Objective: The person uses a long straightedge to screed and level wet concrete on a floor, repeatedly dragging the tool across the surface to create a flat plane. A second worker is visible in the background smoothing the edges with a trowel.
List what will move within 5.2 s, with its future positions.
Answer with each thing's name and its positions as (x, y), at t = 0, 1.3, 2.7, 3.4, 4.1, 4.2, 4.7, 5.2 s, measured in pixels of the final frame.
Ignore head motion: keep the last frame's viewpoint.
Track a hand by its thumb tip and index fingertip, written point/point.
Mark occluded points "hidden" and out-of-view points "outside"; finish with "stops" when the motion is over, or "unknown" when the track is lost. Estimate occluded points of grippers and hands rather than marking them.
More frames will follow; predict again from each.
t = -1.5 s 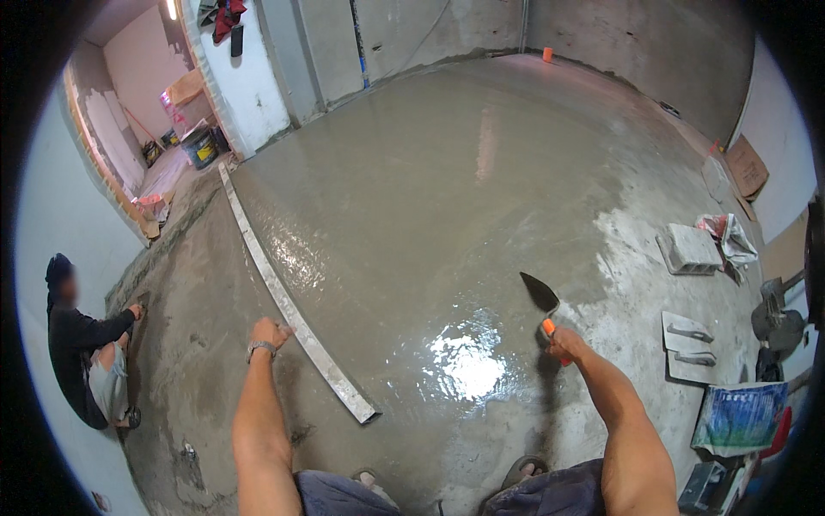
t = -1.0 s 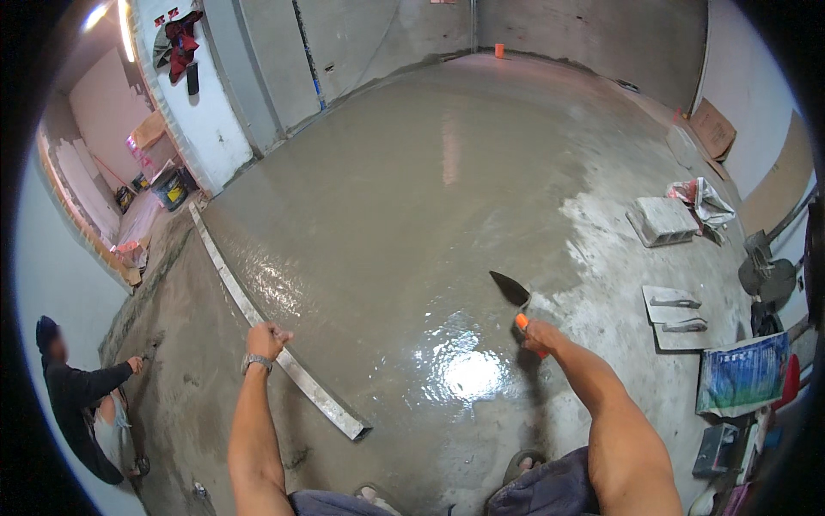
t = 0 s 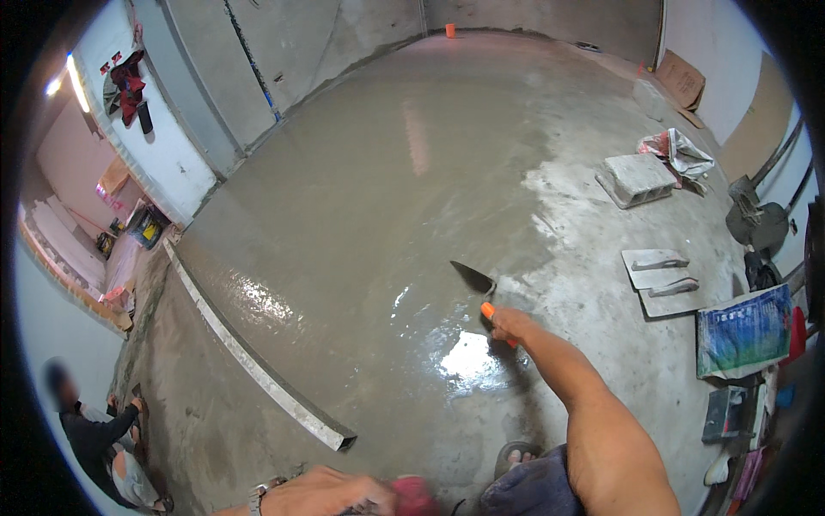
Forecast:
pointed trowel with orange handle: (485, 297) (491, 293) (484, 300) (485, 294) (497, 290) stops
left hand: outside outside outside/(423, 495) (277, 338)/(265, 340) (276, 372)/(272, 371) (275, 370)/(270, 370) (289, 364)/(282, 360) (284, 364)/(274, 361)
right hand: (497, 335)/(505, 328) (504, 333)/(509, 319) (491, 329)/(494, 324) (499, 332)/(505, 325) (509, 328)/(511, 316) (506, 328)/(509, 317) (513, 322)/(513, 310) (513, 320)/(513, 308)

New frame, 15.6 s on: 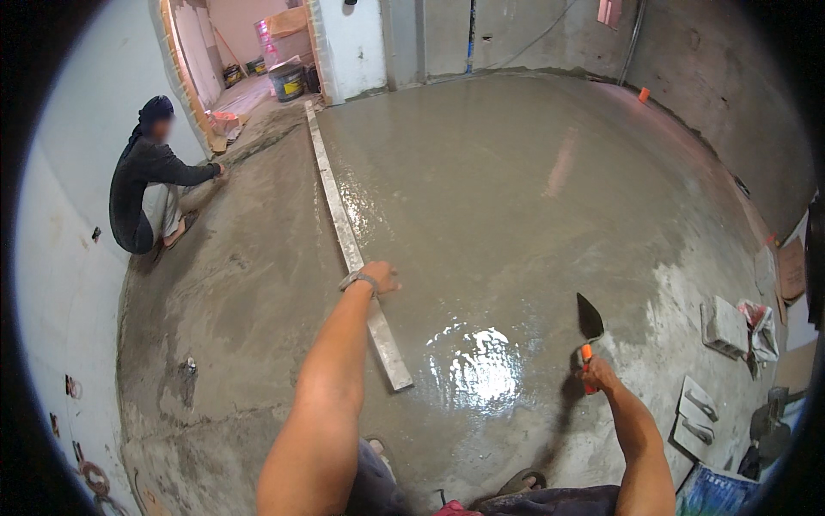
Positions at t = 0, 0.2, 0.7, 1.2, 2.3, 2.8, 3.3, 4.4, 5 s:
pointed trowel with orange handle: (589, 338) (588, 338) (588, 338) (587, 338) (622, 316) (636, 354) (630, 393) (549, 377) (549, 377)
long metal straightedge: (347, 243) (347, 243) (347, 243) (347, 243) (347, 243) (347, 243) (347, 243) (346, 244) (380, 222)
right hand: (578, 375)/(590, 365) (578, 375)/(589, 365) (580, 374)/(589, 368) (578, 376)/(589, 367) (607, 354)/(614, 352) (625, 381)/(625, 385) (630, 408)/(626, 414) (379, 355)/(404, 333) (436, 302)/(442, 295)

